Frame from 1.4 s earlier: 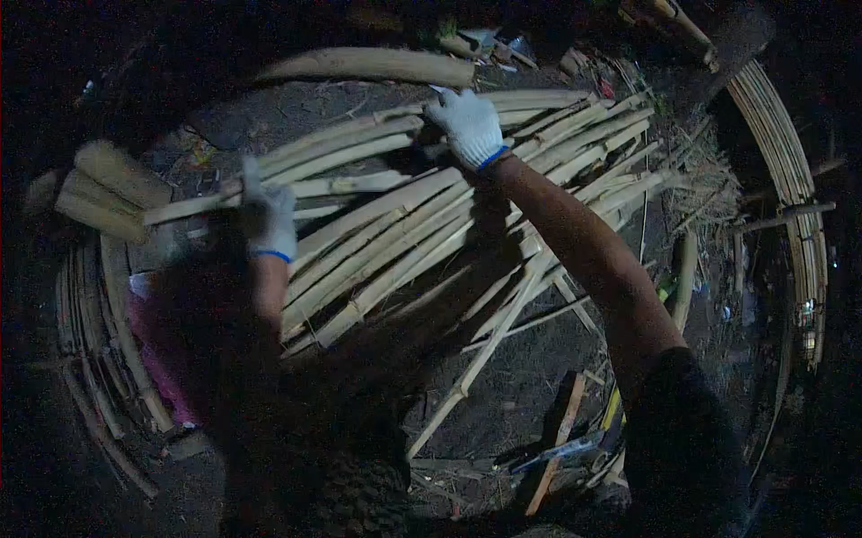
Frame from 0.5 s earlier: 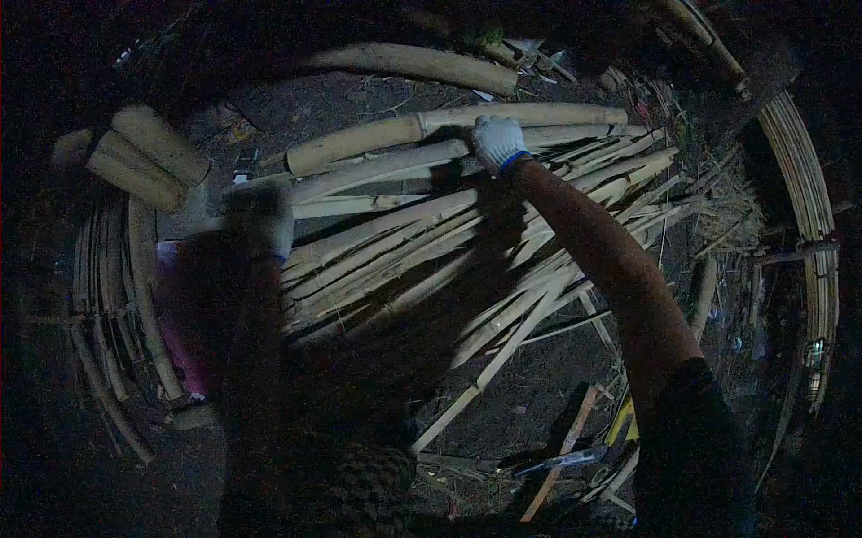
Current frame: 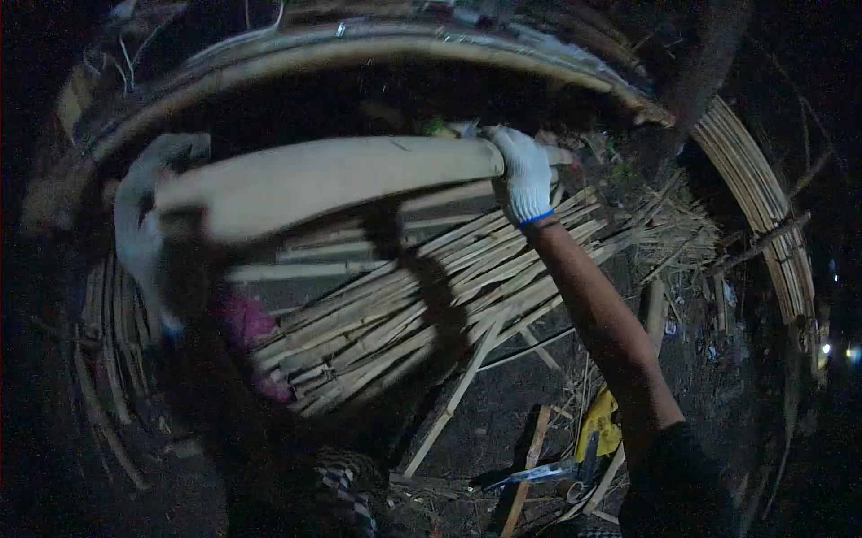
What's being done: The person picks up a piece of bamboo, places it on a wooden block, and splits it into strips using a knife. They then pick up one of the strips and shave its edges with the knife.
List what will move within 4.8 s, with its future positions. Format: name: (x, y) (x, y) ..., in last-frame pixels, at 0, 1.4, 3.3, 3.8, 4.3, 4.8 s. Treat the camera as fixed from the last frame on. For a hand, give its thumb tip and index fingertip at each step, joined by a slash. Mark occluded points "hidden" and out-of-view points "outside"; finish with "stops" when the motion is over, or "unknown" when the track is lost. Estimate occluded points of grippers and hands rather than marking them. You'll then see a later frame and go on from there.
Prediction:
split half of bamboo: (384, 168) (700, 419) (684, 457) (562, 451) (581, 498) (549, 468)
large knife with black handle: (529, 476) (528, 450) (538, 474) (540, 423) hidden hidden
left hand: (188, 196)/(177, 159) (770, 390)/(730, 334) (801, 402)/(778, 347) (694, 406)/(586, 354) (691, 452)/(590, 428) (627, 461)/(557, 403)
right hand: (496, 157)/(488, 132) (495, 452)/(491, 455) (539, 444)/(536, 450) (522, 430)/(521, 438) (486, 452)/(493, 444) (481, 496)/(482, 490)

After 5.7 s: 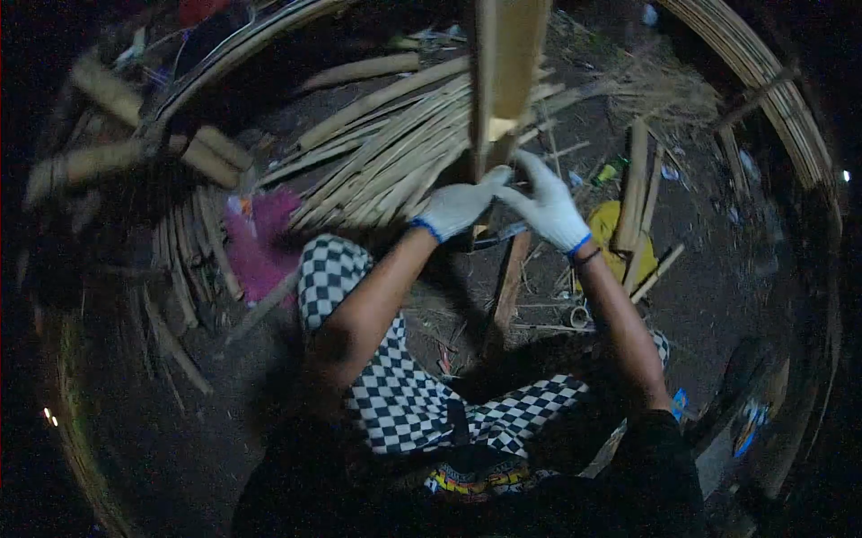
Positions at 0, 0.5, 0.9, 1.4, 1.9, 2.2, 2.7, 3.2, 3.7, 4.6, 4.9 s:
split half of bamboo: (501, 114) (445, 92) (465, 117) (435, 107) (386, 100) (386, 107) (390, 95) (402, 88) (403, 90) (408, 94) (423, 95)
large knife with black handle: (498, 237) (498, 237) (498, 237) (498, 237) (498, 237) (498, 237) (498, 237) (495, 242) (491, 269) (477, 333) (476, 340)
short round bamboo tube: (633, 186) (633, 186) (633, 182) (634, 189) (557, 231) (552, 225) (569, 204) (582, 212) stops
reddish wooden plank: (509, 286) (509, 286) (509, 286) (509, 286) (509, 286) (509, 286) (509, 286) (509, 286) (509, 286) (508, 316) (513, 327)
left hand: (507, 173)/(469, 194) (483, 169)/(465, 162) (496, 144)/(483, 129) (472, 140)/(454, 135) (415, 101)/(393, 113) (416, 109)/(385, 109) (423, 109)/(380, 101) (436, 108)/(399, 105) (435, 114)/(403, 110) (437, 113)/(410, 115) (441, 125)/(412, 123)
right hand: (503, 189)/(515, 154) (522, 167)/(521, 154) (623, 200)/(640, 203) (631, 205)/(634, 204) (622, 280)/(630, 253) (619, 244)/(614, 223) (588, 206)/(586, 192) (505, 242)/(504, 240) (504, 271)/(499, 259) (497, 330)/(484, 326) (499, 340)/(487, 330)

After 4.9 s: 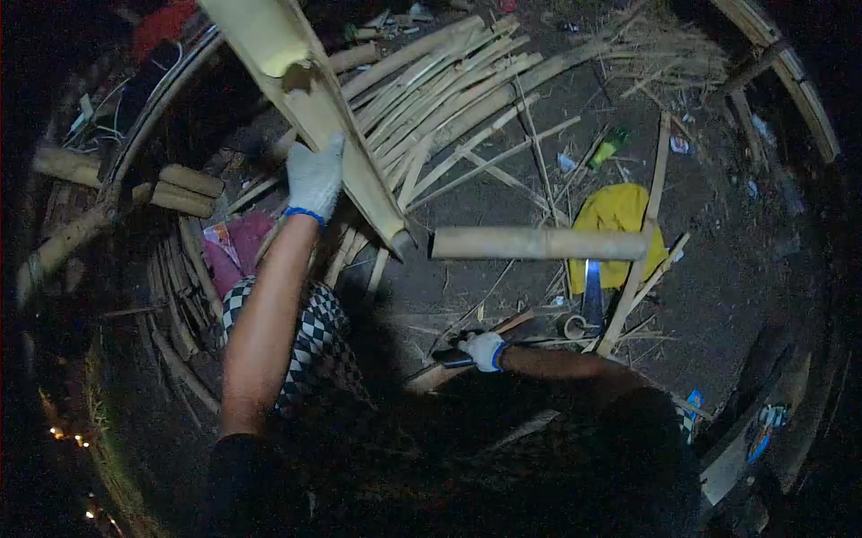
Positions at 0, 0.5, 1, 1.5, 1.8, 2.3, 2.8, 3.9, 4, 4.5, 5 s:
split half of bamboo: (317, 108) (288, 140) (255, 141) (239, 138) (237, 133) (231, 137) (297, 108) (332, 43) (337, 41) (348, 35) (390, 30)
large knife with black handle: (455, 356) (528, 278) (546, 275) (511, 260) (468, 264) (481, 238) (477, 241) outside hidden hidden hidden
short round bamboo tube: (539, 243) (538, 280) (537, 268) (491, 266) (457, 270) (462, 242) (449, 236) stops
reddish wooden plank: (471, 351) (443, 366) stops
left hand: (340, 136)/(316, 140) (311, 162)/(296, 171) (288, 157)/(275, 162) (267, 138)/(253, 150) (268, 135)/(260, 143) (262, 136)/(260, 140) (325, 116)/(322, 131) (371, 120)/(362, 115) (373, 120)/(366, 107) (379, 125)/(371, 120) (404, 133)/(389, 125)
right hand: (475, 357)/(463, 347) (500, 273)/(511, 293) (538, 253)/(548, 279) (482, 254)/(501, 262) (440, 272)/(467, 273) (458, 244)/(481, 245) (456, 239)/(464, 242) (373, 87)/outside (367, 51)/outside unknown

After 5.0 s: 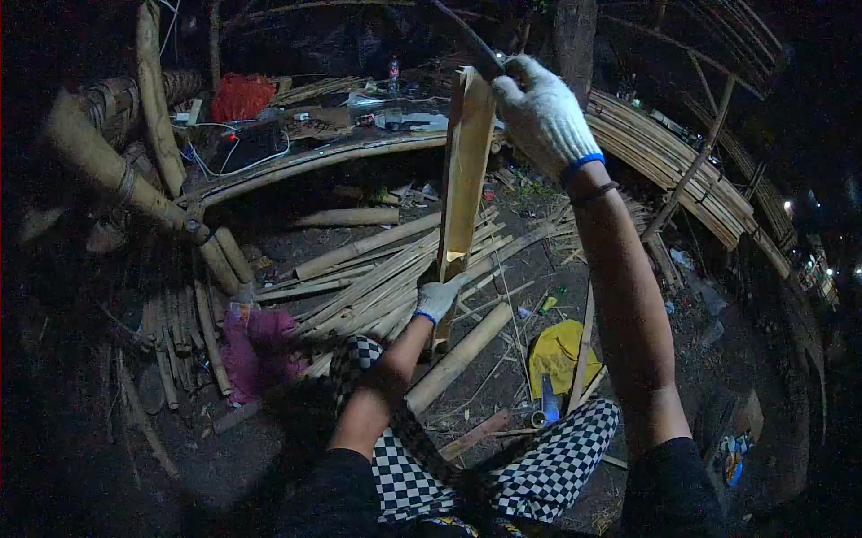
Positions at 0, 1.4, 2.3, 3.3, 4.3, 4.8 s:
split half of bamboo: (462, 208) (473, 209) (467, 218) (470, 219) (502, 220) (494, 215)
large knife with black handle: (474, 46) (539, 26) (499, 66) (507, 64) (524, 76) (509, 87)
left hand: (459, 280)/(444, 272) (470, 281)/(450, 277) (469, 280)/(450, 285) (478, 282)/(452, 282) (501, 22)/(454, 45) (484, 50)/(449, 68)
right hand: (502, 77)/(505, 81) (549, 52)/(547, 58) (518, 110)/(506, 115) (529, 105)/(528, 109) (553, 91)/(541, 91) (552, 100)/(547, 91)

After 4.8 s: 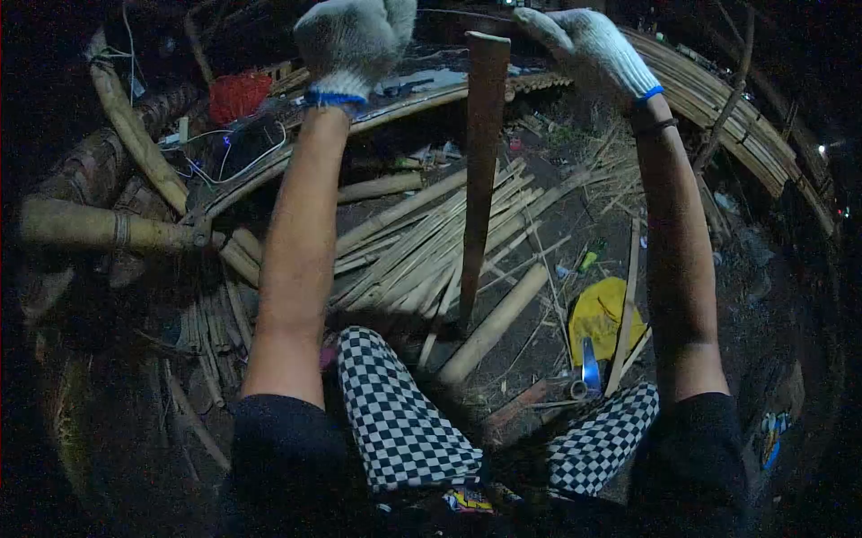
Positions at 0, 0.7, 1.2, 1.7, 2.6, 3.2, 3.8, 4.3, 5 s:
split half of bamboo: (480, 182) (467, 176) (483, 159) (481, 173) (483, 188) (493, 187) (477, 175) (473, 186) (448, 194)
large knife with black handle: (465, 19) (437, 67) (466, 51) (474, 104) (482, 182) (488, 187) (471, 192) (470, 227) (451, 241)
left hand: outside/(381, 18) (395, 73)/(388, 41) (426, 54)/(425, 32) (408, 13)/(378, 24) (447, 157)/(429, 172) (457, 159)/(444, 165) (444, 169)/(429, 174) (438, 187)/(427, 189) (433, 115)/(404, 132)
right hand: (528, 24)/(525, 16) (475, 85)/(498, 93) (507, 68)/(518, 60) (508, 19)/(522, 28) (508, 185)/(519, 201) (512, 183)/(520, 198) (498, 192)/(510, 204) (505, 216)/(506, 209) (474, 260)/(484, 266)

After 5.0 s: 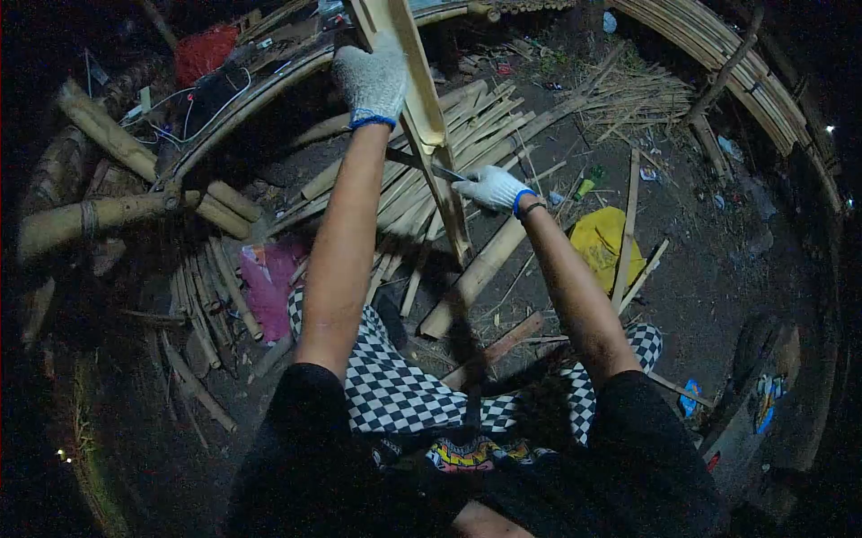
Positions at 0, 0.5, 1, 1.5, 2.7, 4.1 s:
split half of bamboo: (420, 114) (421, 120) (425, 143) (500, 228) (516, 210) (531, 213)
large knife with black handle: (431, 167) (432, 193) (432, 171) hidden (510, 220) (522, 228)
left hand: (395, 31)/(366, 54) (379, 26)/(367, 52) (380, 38)/(377, 63) (468, 156)/(446, 141) (480, 217)/(484, 208) (506, 230)/(494, 224)
right hand: (457, 186)/(469, 192) (434, 195)/(444, 206) (449, 190)/(459, 189) (548, 199)/(556, 198) (530, 238)/(546, 233) (534, 240)/(552, 240)

